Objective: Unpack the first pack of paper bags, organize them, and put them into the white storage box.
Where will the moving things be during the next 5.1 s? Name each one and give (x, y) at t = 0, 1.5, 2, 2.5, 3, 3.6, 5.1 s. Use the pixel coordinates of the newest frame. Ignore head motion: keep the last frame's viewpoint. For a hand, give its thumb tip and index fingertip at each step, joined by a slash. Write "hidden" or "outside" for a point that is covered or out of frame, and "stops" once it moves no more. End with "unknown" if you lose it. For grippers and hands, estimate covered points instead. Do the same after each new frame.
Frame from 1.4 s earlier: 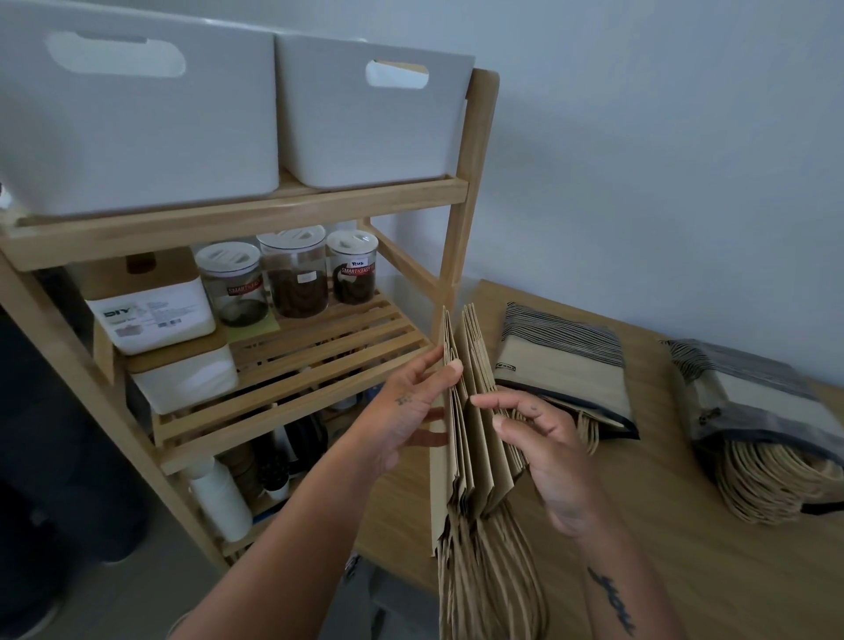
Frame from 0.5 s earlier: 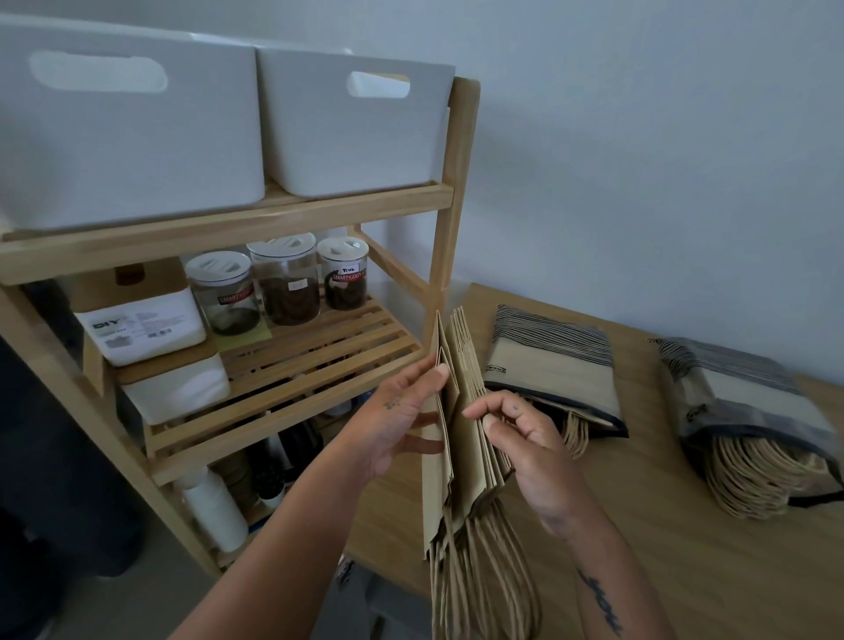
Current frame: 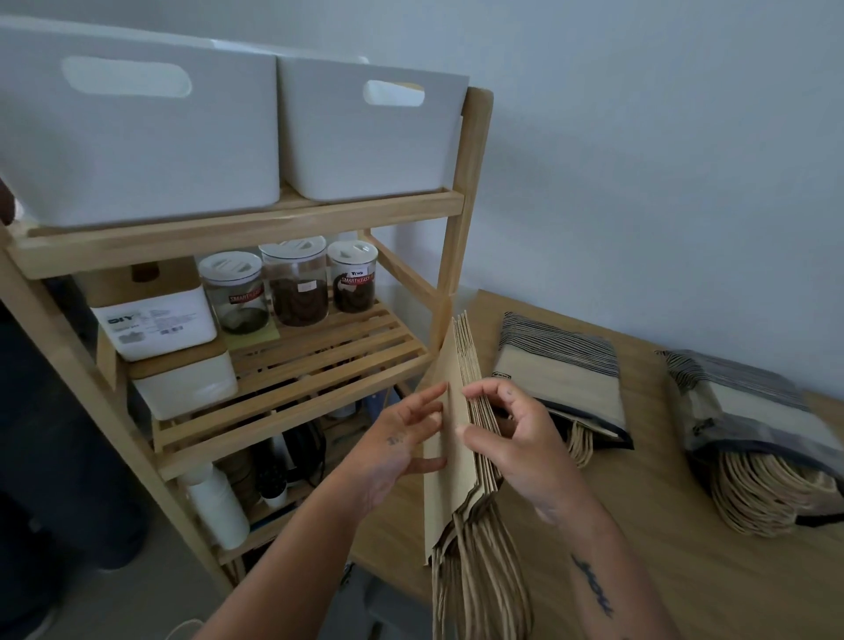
stack of large brown paper bags: (462, 435) (521, 252) outside outside (130, 71) (138, 112) (127, 104)
left hand: (443, 413)/(450, 378) (484, 287)/(444, 195) outside outside (95, 80)/(28, 10) (97, 137)/(72, 85) (74, 48)/(40, 4)
right hand: (458, 427)/(458, 395) (600, 306)/(566, 212) (397, 22)/outside outside (182, 107)/(172, 36) (193, 144)/(182, 88) (203, 9)/outside

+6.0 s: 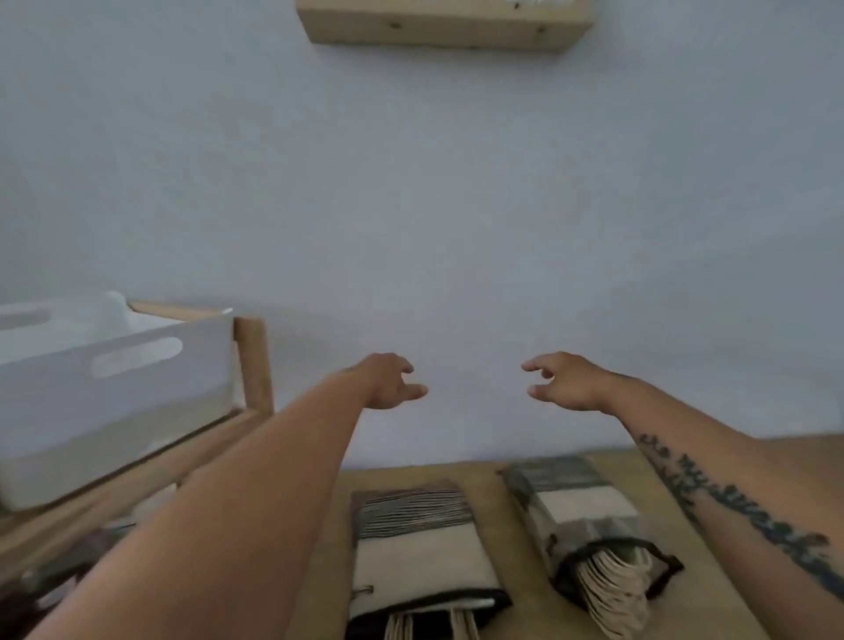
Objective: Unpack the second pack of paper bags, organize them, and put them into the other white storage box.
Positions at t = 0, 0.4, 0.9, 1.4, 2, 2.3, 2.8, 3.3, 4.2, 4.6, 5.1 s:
stack of small brown paper bags: hidden hidden (626, 593) (620, 586) (614, 586) (615, 577) (618, 577) (622, 571) (619, 598) (624, 601) (625, 614)
narrow striped plastic pack of paper bags: (583, 515) (583, 515) (601, 518) (591, 516) (594, 521) (595, 519) (580, 530) (580, 531) (582, 524) (586, 515) (583, 527)
left hand: (427, 384)/(406, 365) (579, 520)/(561, 492) (607, 503)/(601, 480) (601, 506)/(599, 489) (601, 506)/(597, 491) (596, 503)/(591, 487) (593, 506)/(581, 484) (590, 509)/(579, 486) (587, 512)/(577, 493) (580, 549)/(562, 518) (617, 630)/(567, 569)
right hand: (526, 386)/(522, 363) (673, 554)/(673, 532) (649, 566)/(648, 564) (627, 561)/(623, 541) (633, 581)/(628, 558) (627, 559)/(629, 556) (647, 599)/(643, 580) (681, 593)/(700, 570) (662, 611)/(680, 594) (649, 595)/(664, 578) (649, 628)/(664, 599)

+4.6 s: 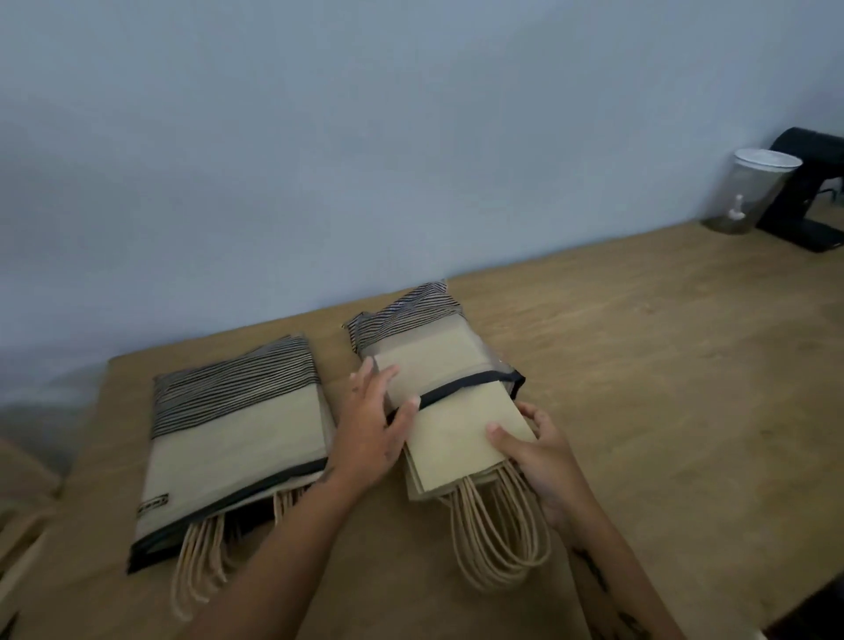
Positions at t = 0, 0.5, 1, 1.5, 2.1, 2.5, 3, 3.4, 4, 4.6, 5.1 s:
stack of small brown paper bags: (462, 433) (459, 451) (459, 543) (404, 618) (363, 638) outside (352, 627) (372, 619) (369, 629) (375, 627) (377, 628)
left hand: (415, 394)/(398, 361) (446, 477)/(398, 421) (435, 623)/(383, 521) outside/(357, 601) outside/(361, 603) (331, 620)/(336, 555) (359, 610)/(339, 540) (362, 604)/(344, 547) (363, 621)/(348, 542) (361, 627)/(354, 544) (358, 609)/(353, 534)
right hand: (485, 425)/(504, 399) (481, 461)/(501, 422) (485, 610)/(515, 537) outside/(449, 594) outside/(408, 573) outside/(347, 632) outside outside outside outside outside

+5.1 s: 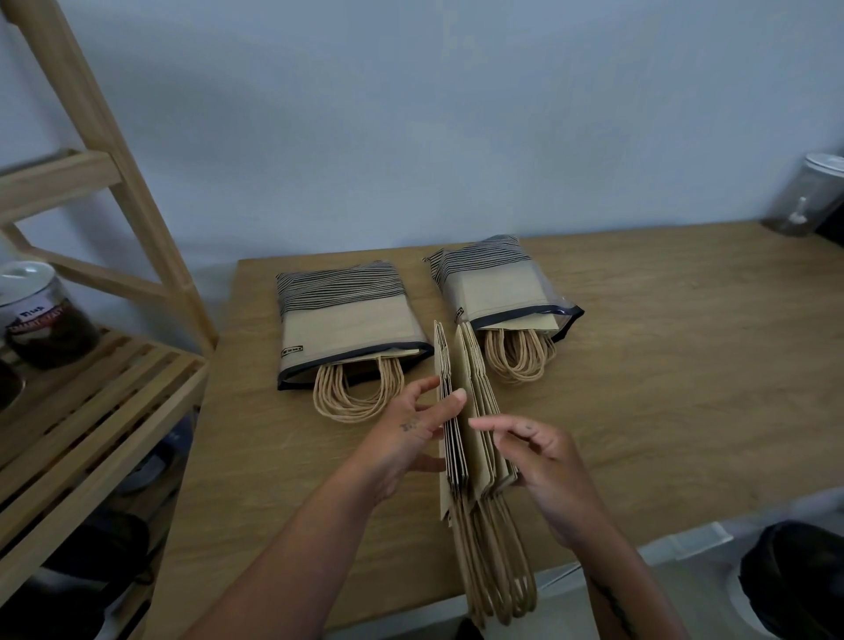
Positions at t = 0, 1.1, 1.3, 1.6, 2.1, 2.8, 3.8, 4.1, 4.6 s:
stack of small brown paper bags: (471, 416) (470, 416) (469, 415) (467, 421) (461, 421) (462, 426) (482, 440) (400, 402) (29, 141)
left hand: (466, 393)/(446, 377) (456, 386)/(449, 376) (452, 384)/(447, 374) (452, 389)/(441, 385) (469, 395)/(445, 382) (446, 398)/(450, 393) (473, 482)/(454, 414) (408, 459)/(376, 357) (87, 223)/outside
right hand: (490, 433)/(466, 422) (486, 436)/(469, 420) (487, 436)/(454, 419) (496, 437)/(465, 428) (476, 441)/(459, 446) (479, 451)/(457, 425) (515, 485)/(507, 413) (437, 464)/(436, 370) (132, 225)/(74, 76)

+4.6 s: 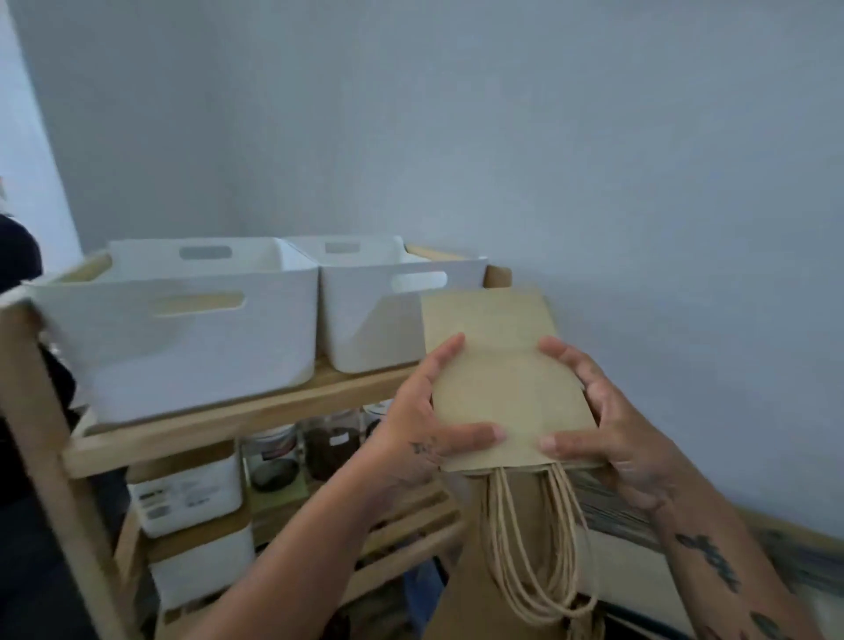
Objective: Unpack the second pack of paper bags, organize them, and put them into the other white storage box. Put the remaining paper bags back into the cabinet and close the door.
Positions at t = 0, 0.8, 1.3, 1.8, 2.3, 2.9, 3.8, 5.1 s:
stack of small brown paper bags: (504, 383) (352, 173) (367, 258) (371, 293) (370, 300) (371, 302) hidden hidden
narrow striped plastic pack of paper bags: (807, 567) hidden hidden hidden hidden hidden hidden outside
left hand: (506, 433)/(467, 334) (359, 191)/(331, 157) (369, 274)/(344, 239) (354, 309)/(351, 309) (356, 311)/(351, 286) (353, 312)/(340, 305) (454, 187)/(428, 171) outside/(785, 550)
right hand: (558, 466)/(531, 346) (367, 196)/(362, 162) (377, 282)/(374, 237) (389, 308)/(370, 280) (390, 307)/(375, 285) (394, 304)/(384, 289) (530, 250)/(525, 235) outside

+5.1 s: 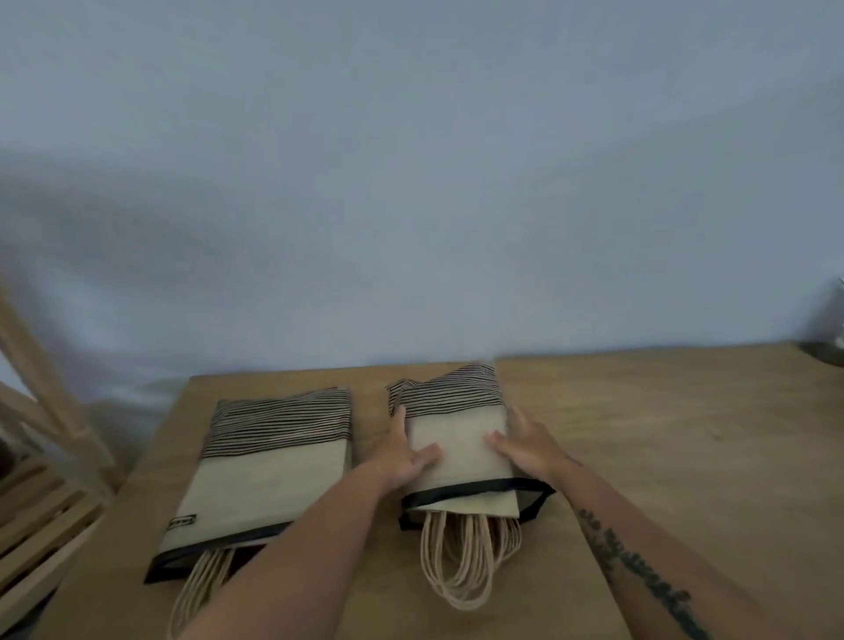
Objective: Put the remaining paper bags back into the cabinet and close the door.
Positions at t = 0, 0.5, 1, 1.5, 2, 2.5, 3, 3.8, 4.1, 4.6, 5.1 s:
wide striped plastic pack of paper bags: (264, 475) (264, 475) (264, 475) (264, 475) (335, 525) (343, 549) outside hidden hidden outside outside
narrow striped plastic pack of paper bags: (456, 442) (456, 442) (347, 396) (255, 432) (261, 442) (264, 471) outside hidden hidden outside outside
left hand: (445, 442)/(405, 405) (450, 444)/(418, 404) (333, 399)/(310, 349) (252, 440)/(211, 400) (250, 446)/(213, 416) (253, 477)/(207, 444) outside unknown
right hand: (478, 430)/(499, 405) (479, 432)/(493, 413) (373, 382)/(389, 353) (275, 434)/(311, 399) (286, 431)/(313, 404) (295, 459)/(309, 420) outside/(333, 605) unknown

